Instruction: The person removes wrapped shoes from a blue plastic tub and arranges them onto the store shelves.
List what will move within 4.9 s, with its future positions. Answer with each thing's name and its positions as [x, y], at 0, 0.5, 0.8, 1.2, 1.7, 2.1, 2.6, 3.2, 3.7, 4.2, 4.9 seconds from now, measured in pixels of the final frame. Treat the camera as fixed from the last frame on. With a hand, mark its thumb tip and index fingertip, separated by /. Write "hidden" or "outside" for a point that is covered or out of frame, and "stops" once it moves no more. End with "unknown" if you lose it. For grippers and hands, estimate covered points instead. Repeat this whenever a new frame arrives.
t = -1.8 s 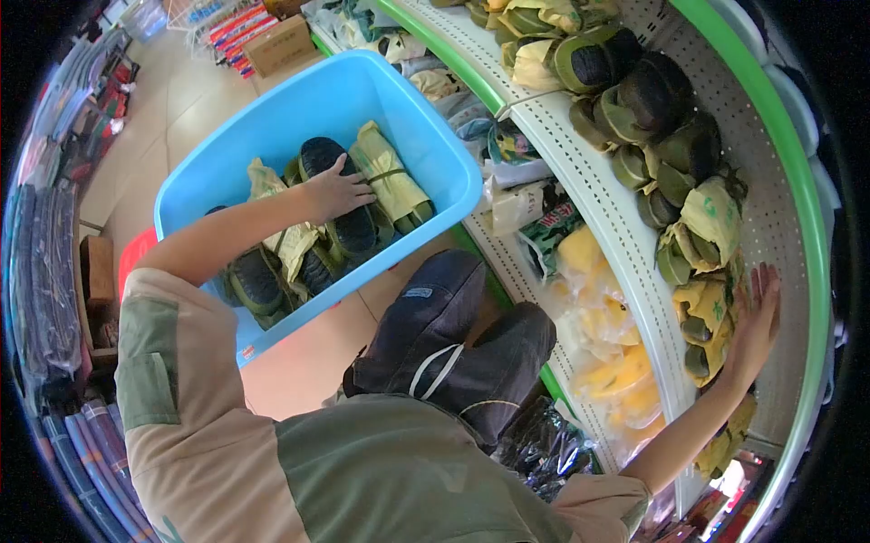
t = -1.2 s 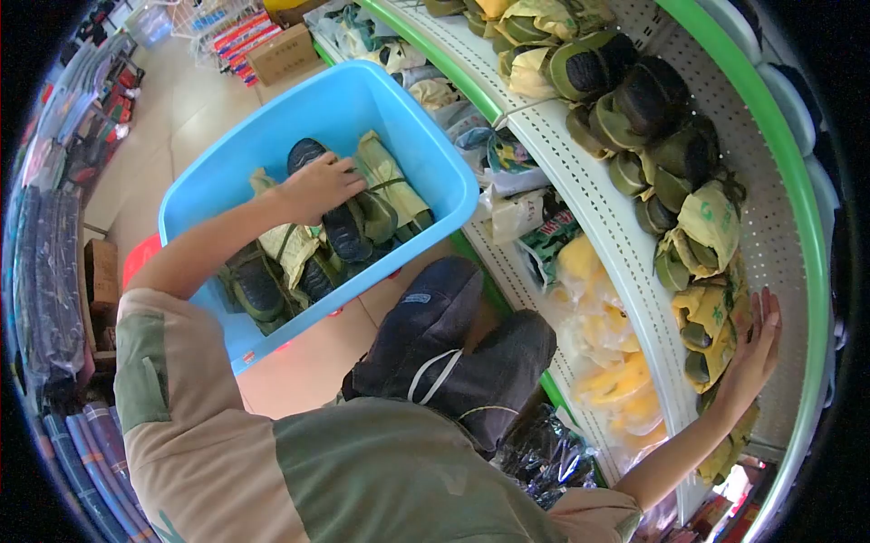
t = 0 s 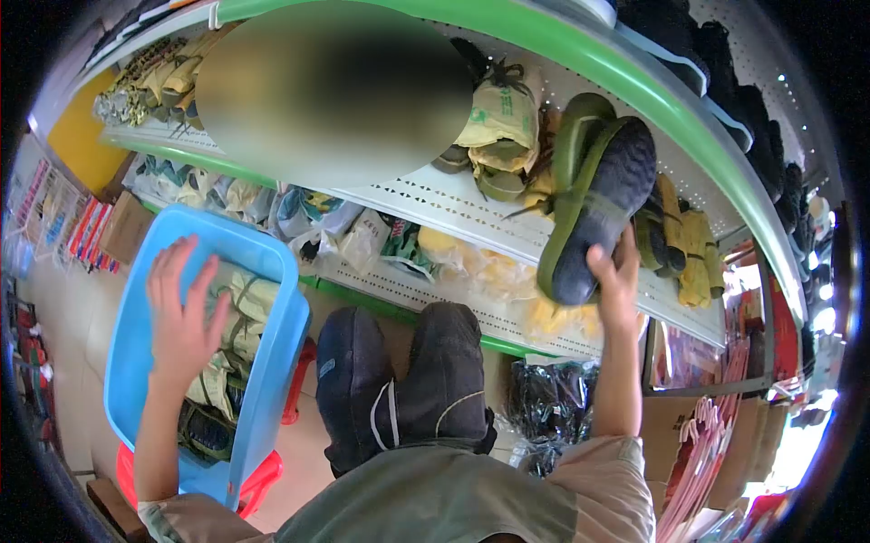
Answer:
green shoe pair with black soles: [595, 201] [565, 135] stops
tied green shoe pair with black soles: hidden hidden hidden hidden [229, 370] [177, 346] [174, 304] [539, 215] [651, 191] [611, 157] [621, 173]
tied green shoe pair with black soles: [207, 434] [207, 434] [207, 434] [207, 434] [207, 434] [207, 434] [207, 434] [207, 434] [207, 434] [207, 434] [192, 424]
left hand: [217, 295]/[211, 263] [180, 372]/[168, 335] [186, 410]/[175, 366] [191, 384]/[199, 347] [187, 391]/[194, 352] [149, 369]/[150, 339] [113, 317]/[106, 309] [440, 184]/[530, 171] [196, 237]/[203, 194] [169, 326]/[164, 294] [196, 447]/[206, 401]
right hand: [588, 250]/[609, 211] [573, 122]/[576, 120] [590, 130]/[587, 119] [645, 143]/[645, 131] [666, 160]/[666, 147] [666, 154]/[660, 141] [573, 215]/[541, 165] [596, 325]/[571, 246] [670, 211]/[658, 204] [640, 176]/[639, 166] [673, 174]/[674, 164]

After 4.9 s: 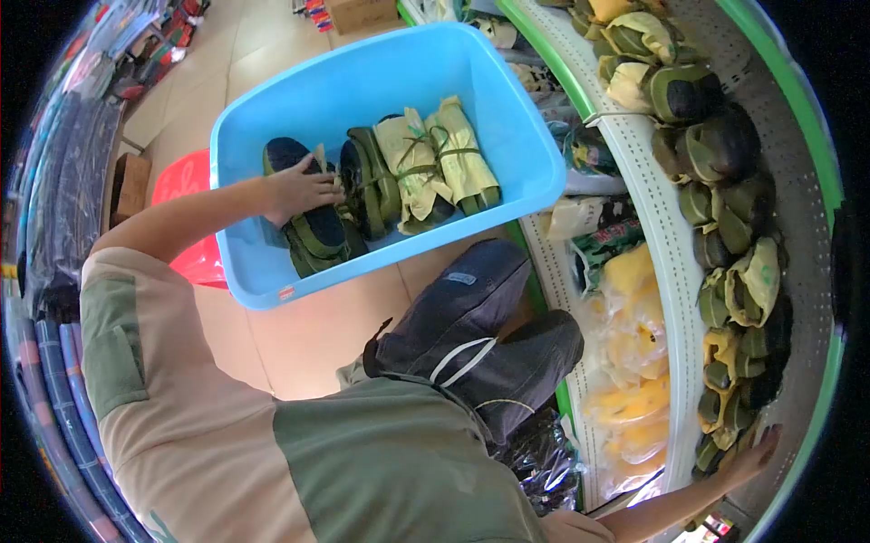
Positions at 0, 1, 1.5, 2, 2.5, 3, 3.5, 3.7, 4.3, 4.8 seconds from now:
tied green shoe pair with black soles: [307, 204] [701, 434] [718, 492] [748, 426] [741, 436] stops
yellow paper-wrapped shoe pair: [462, 155] [462, 155] [462, 155] [462, 155] [462, 155] [463, 156] [470, 151] [462, 105] [723, 451] outside
left hand: [279, 220]/[333, 195] [655, 447]/[698, 442] [648, 437]/[685, 450] [547, 268]/[610, 263] [406, 155]/[447, 136] [451, 176]/[485, 165] [448, 163]/[486, 132] [455, 135]/[482, 113] [683, 435]/[695, 462] [667, 444]/[684, 479]
right hand: [776, 430]/[780, 424] [605, 506]/[693, 434] [690, 535]/[701, 511] [754, 449]/[754, 445] [757, 453]/[754, 448] [751, 496]/[753, 483] [733, 528]/[743, 513] [728, 529]/[736, 516] [637, 537]/[697, 455] outside

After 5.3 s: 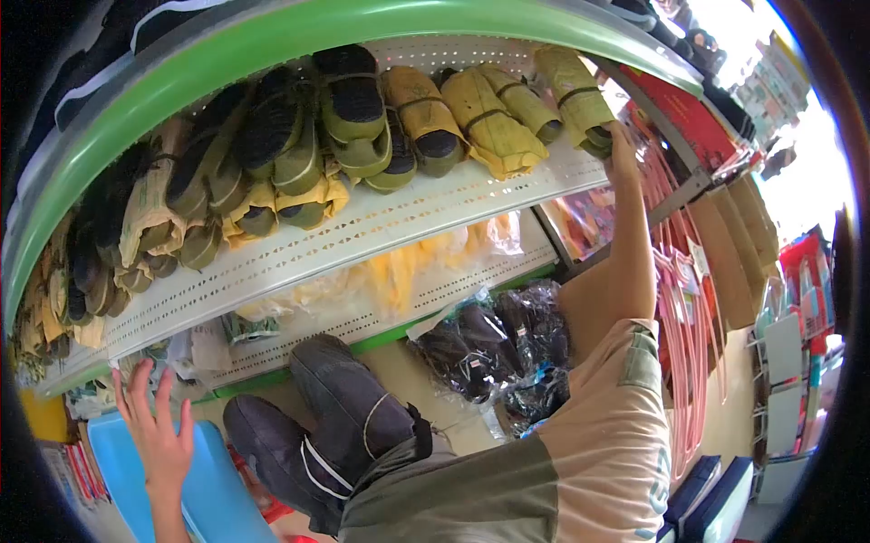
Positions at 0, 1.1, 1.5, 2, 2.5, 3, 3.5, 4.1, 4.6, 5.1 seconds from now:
yellow paper-wrapped shoe pair: [576, 98] hidden hidden hidden hidden [534, 102] stops
paper-wrapped shoe pair with green print: [166, 489] [166, 489] [184, 478] [189, 475] [124, 487] [101, 391] [445, 234] [454, 93] hidden hidden
left hand: [173, 405]/[161, 376] [155, 506]/[136, 489] [185, 484]/[176, 461] [192, 485]/[182, 458] [139, 495]/[111, 477] [147, 444]/[144, 407] [199, 433]/[203, 422] [108, 461]/[93, 433] [167, 517]/[151, 494] [205, 519]/[190, 492]
right hand: [607, 123]/[600, 116] [611, 103]/[613, 101] [510, 88]/[525, 74] [397, 111]/[416, 73] [230, 220]/[238, 168] [175, 479]/[125, 380] [485, 282]/[487, 243] [471, 78]/[463, 78] [486, 77]/[493, 70] [542, 75]/[550, 58]

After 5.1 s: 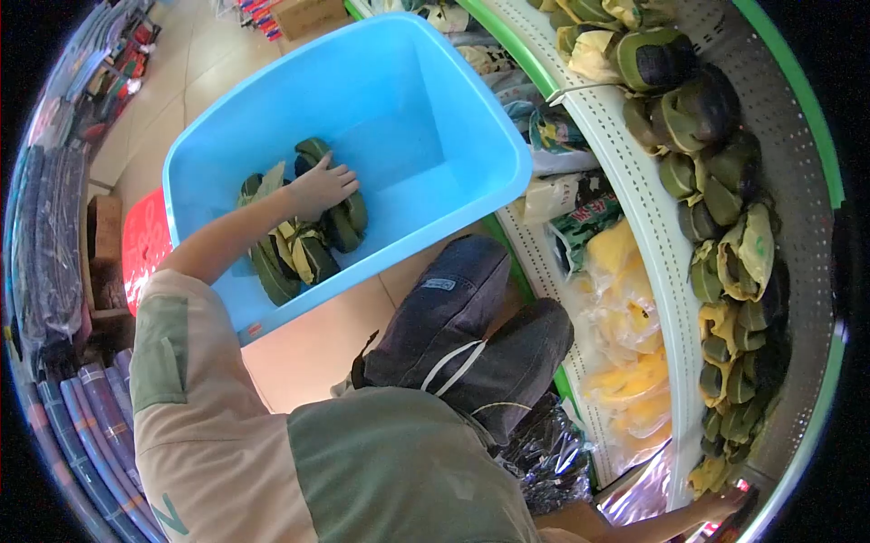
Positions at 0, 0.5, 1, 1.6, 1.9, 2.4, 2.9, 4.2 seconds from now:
tied green shoe pair with black soles: [332, 194] [319, 136] [681, 212] [714, 482] [721, 509] [751, 444] hidden hidden
shoe pair in torn yellow paper: [303, 244] [303, 244] [303, 244] [303, 244] [303, 244] [303, 244] [303, 244] [414, 129]
left hand: [317, 205]/[354, 182] [308, 170]/[339, 112] [549, 186]/[646, 225] [679, 416]/[703, 454] [658, 320]/[703, 344] [563, 228]/[619, 223] [333, 159]/[363, 128] [356, 112]/[400, 77]
right hand: [738, 489]/[746, 490] [762, 481]/[772, 463] [672, 408]/[689, 300] outside/[682, 517] [699, 534]/[703, 530] [745, 469]/[745, 469] [748, 490]/[753, 486] [747, 429]/[755, 411]

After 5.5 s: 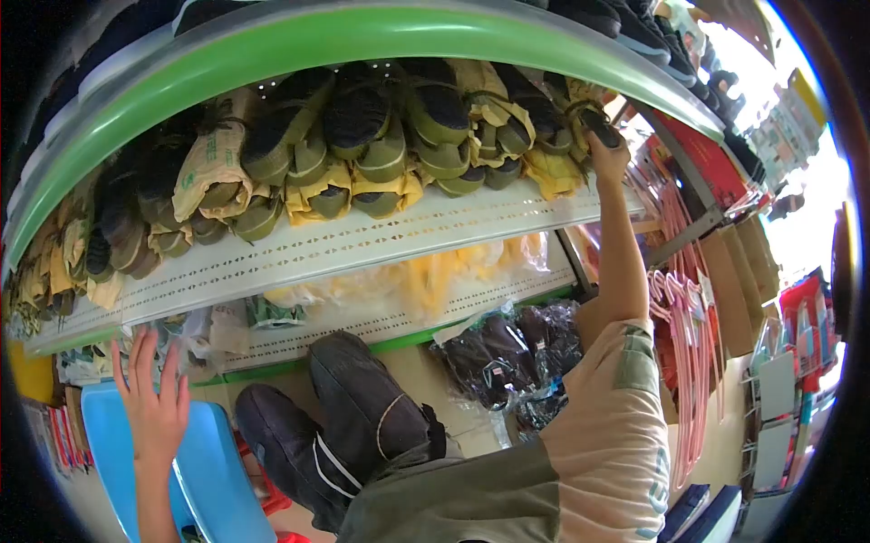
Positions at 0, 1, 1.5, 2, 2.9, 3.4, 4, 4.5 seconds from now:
green shoe pair partly wrapped in paper: outside outside [181, 539] hidden [595, 198] [621, 132] hidden hidden
left hand: [173, 381]/[168, 350] [196, 535]/[187, 513] outside/[216, 531] [133, 512]/[105, 482] [394, 405]/[427, 394] [279, 366]/[289, 343] [187, 465]/[166, 436] [223, 534]/[197, 521]
right hand: [590, 132]/[606, 128] [526, 92]/[527, 85] [470, 95]/[477, 81] [205, 327]/[219, 253] [634, 297]/[655, 260] [624, 143]/[649, 141] [622, 144]/[643, 136] [292, 233]/[309, 194]

